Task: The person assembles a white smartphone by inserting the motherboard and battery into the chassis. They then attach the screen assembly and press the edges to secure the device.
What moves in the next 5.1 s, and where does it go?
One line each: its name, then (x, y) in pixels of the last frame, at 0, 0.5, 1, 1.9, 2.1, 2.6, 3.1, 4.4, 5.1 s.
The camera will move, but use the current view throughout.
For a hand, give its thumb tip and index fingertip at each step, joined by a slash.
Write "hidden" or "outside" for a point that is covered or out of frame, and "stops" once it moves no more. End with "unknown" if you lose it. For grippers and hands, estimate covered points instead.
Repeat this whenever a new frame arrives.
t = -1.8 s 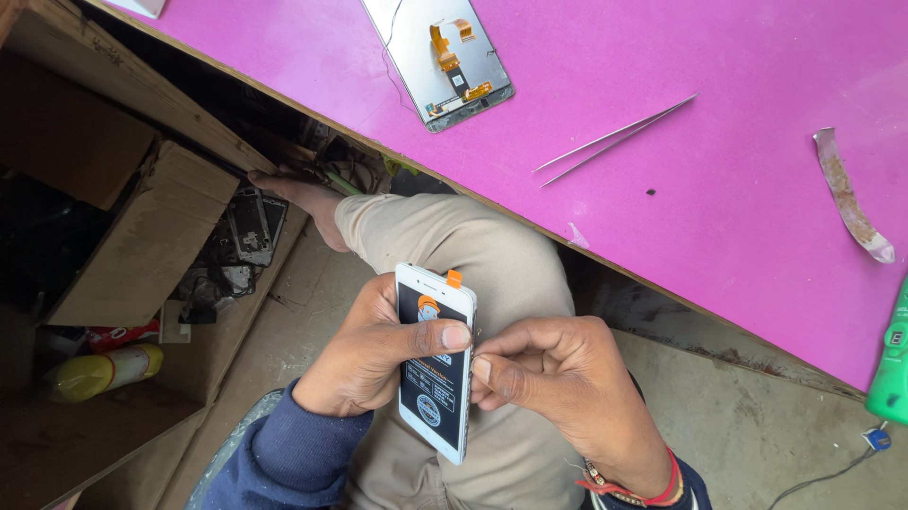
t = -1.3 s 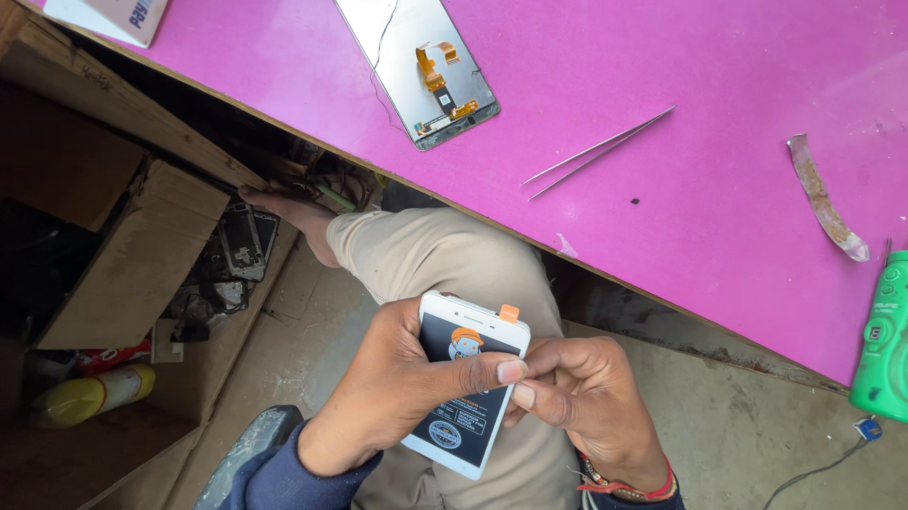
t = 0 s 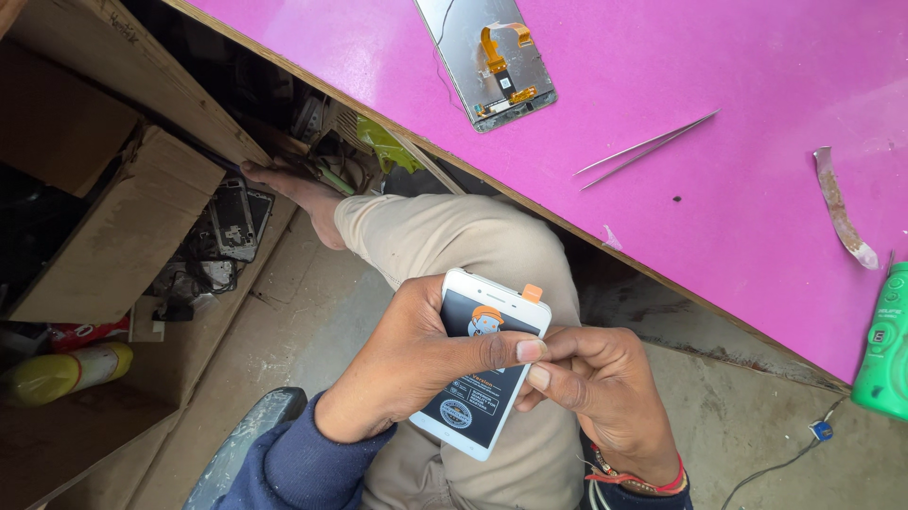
white smartphone: (480, 364) (479, 364) (467, 347) (493, 328) (499, 312) (504, 273) (418, 193) (463, 240) (460, 248)
left hand: (529, 347)/(531, 323) (522, 344)/(533, 311) (512, 325)/(504, 305) (397, 240)/(497, 265) (406, 257)/(518, 266) (436, 240)/(528, 228) (354, 160)/(435, 108) (389, 210)/(499, 201) (392, 221)/(493, 206)
right hand: (542, 367)/(523, 358) (542, 366)/(524, 357) (548, 357)/(526, 348) (521, 363)/(521, 336) (530, 351)/(527, 321) (554, 321)/(547, 294) (623, 327)/(571, 319) (612, 349)/(549, 352) (602, 344)/(545, 355)

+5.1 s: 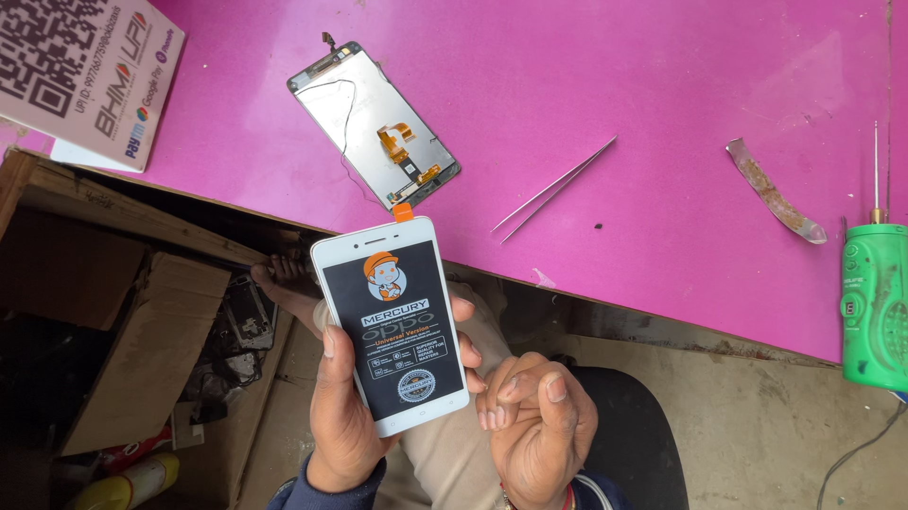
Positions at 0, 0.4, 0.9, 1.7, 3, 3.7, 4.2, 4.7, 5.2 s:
white smartphone: (394, 329) (390, 328) (388, 324) (386, 331) (538, 51) (475, 36) (452, 12) (540, 33) (549, 34)
left hand: (318, 329)/(426, 277) (313, 326)/(428, 283) (311, 321)/(430, 281) (308, 324)/(417, 277) (446, 12)/(580, 0) outside outside outside outside
right hand: (565, 378)/(513, 399) (560, 375)/(511, 395) (561, 372)/(513, 393) (492, 221)/(501, 240) (754, 82)/outside (713, 46)/(618, 21) outside outside (588, 295)/(544, 286)

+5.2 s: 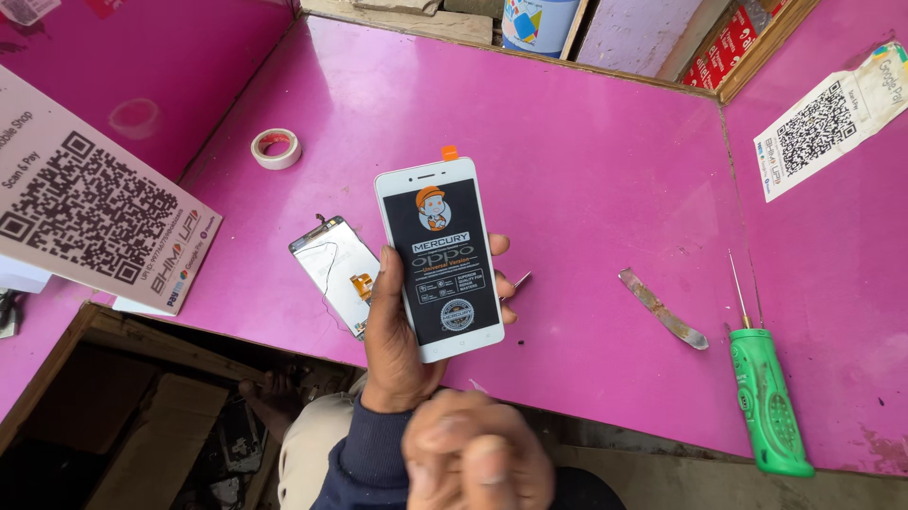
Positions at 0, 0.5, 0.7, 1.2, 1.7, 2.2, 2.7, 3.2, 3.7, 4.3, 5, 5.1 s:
white smartphone: (443, 261) (423, 265) (419, 266) (418, 267) (424, 270) (430, 272) stops
left hand: (377, 248)/(464, 211) (355, 258)/(439, 212) (349, 261)/(436, 213) (346, 263)/(429, 213) (352, 265)/(436, 215) (363, 267)/(446, 220) (361, 266)/(442, 218) (357, 264)/(446, 219) (356, 267)/(446, 219) (355, 266)/(447, 216) (361, 267)/(448, 217) (363, 266)/(449, 217)
right hand: (464, 453)/(441, 443) (593, 371)/(542, 363) (570, 379)/(521, 369) (572, 394)/(519, 382) (582, 405)/(528, 388) (582, 408)/(527, 391) (581, 408)/(524, 396) (580, 403)/(526, 394) (580, 402)/(525, 393) (599, 409)/(538, 407) (592, 338)/(608, 327) (588, 334)/(601, 323)

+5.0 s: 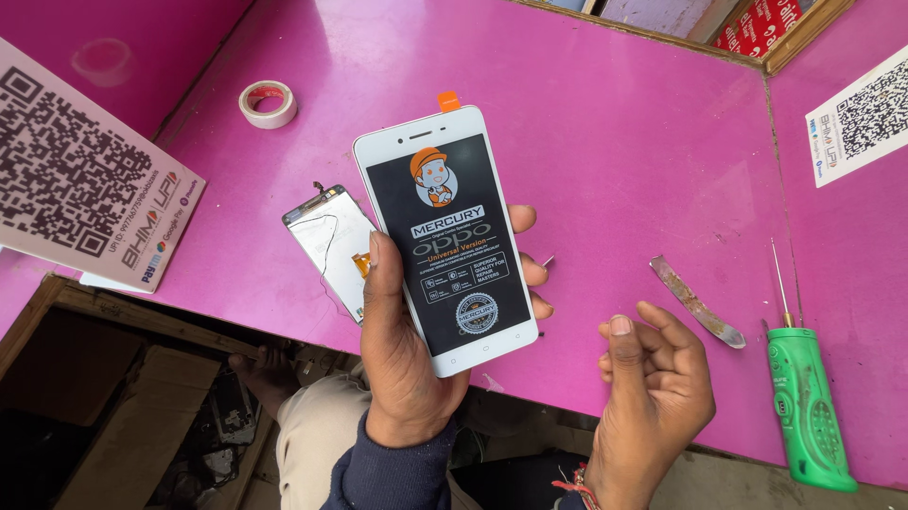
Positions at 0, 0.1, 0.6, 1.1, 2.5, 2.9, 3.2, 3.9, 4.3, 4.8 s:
white smartphone: (451, 244) (451, 244) (451, 243) (474, 256) (497, 263) (502, 260) (497, 259) (525, 279) (503, 273) (518, 279)
left hand: (369, 239)/(470, 182) (371, 239)/(471, 182) (366, 238)/(475, 181) (387, 256)/(510, 202) (416, 262)/(527, 206) (421, 260)/(536, 211) (413, 259)/(530, 212) (435, 279)/(564, 251) (408, 271)/(543, 224) (431, 273)/(553, 257)
right hand: (622, 321)/(640, 310) (619, 317)/(632, 305) (625, 318)/(630, 308) (624, 314)/(625, 307) (563, 345)/(656, 311) (473, 375)/(606, 297) (537, 345)/(628, 305) (484, 382)/(624, 300) (559, 396)/(600, 321) (477, 434)/(615, 319)

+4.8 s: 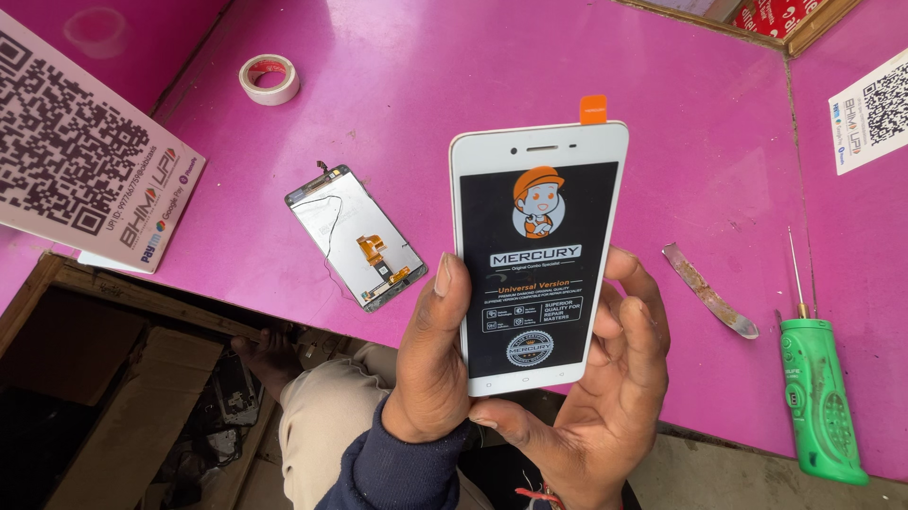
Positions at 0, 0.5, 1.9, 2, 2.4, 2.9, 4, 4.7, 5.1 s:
white smartphone: (533, 265) (562, 282) (482, 231) (485, 232) (492, 233) (500, 235) (478, 249) stops
left hand: (444, 257)/(569, 243) (475, 270)/(555, 268) (408, 208)/(505, 170) (409, 208)/(504, 166) (417, 209)/(513, 166) (426, 210)/(525, 167) (417, 233)/(514, 198) (413, 231)/(493, 187) (413, 234)/(493, 189)
right hand: (488, 423)/(635, 307) (485, 422)/(639, 313) (533, 355)/(572, 297) (535, 349)/(569, 301) (530, 343)/(576, 303) (532, 353)/(591, 315) (499, 360)/(555, 305) (528, 339)/(560, 300) (531, 337)/(572, 299)

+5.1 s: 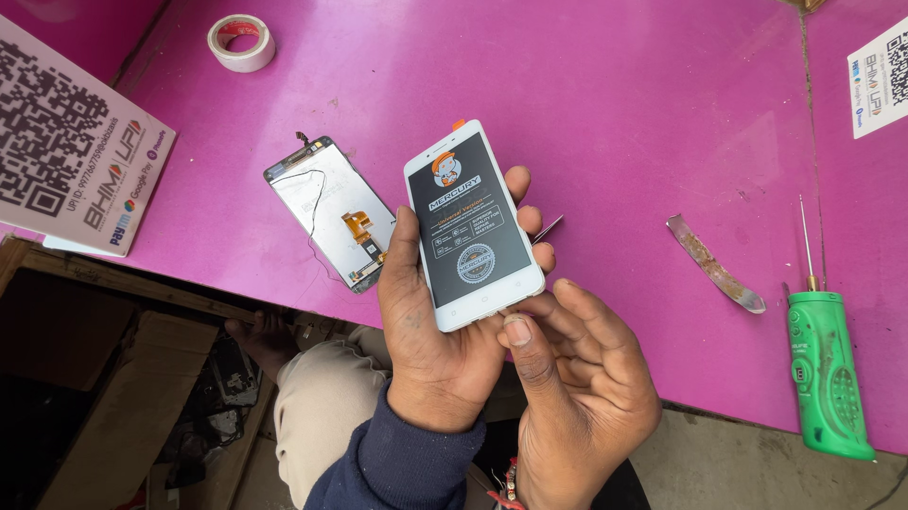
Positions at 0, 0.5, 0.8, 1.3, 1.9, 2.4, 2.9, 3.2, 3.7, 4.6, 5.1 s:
white smartphone: (468, 225) (456, 212) (471, 223) (466, 226) (466, 223) (457, 214) (471, 215) (470, 216) (465, 223) (454, 231) (455, 233)
left hand: (396, 212)/(480, 162) (373, 205)/(466, 148) (397, 206)/(478, 162) (400, 211)/(482, 168) (399, 211)/(479, 167) (372, 204)/(482, 157) (379, 227)/(503, 172) (382, 227)/(502, 171) (377, 231)/(495, 177) (366, 239)/(476, 176) (365, 236)/(479, 176)
right hand: (522, 319)/(566, 278) (625, 313)/(610, 296) (580, 306)/(586, 287) (494, 321)/(550, 266) (508, 313)/(551, 269) (545, 320)/(561, 291) (582, 320)/(592, 302) (581, 320)/(587, 308) (582, 320)/(581, 309) (582, 315)/(579, 308) (449, 499)/(457, 491)

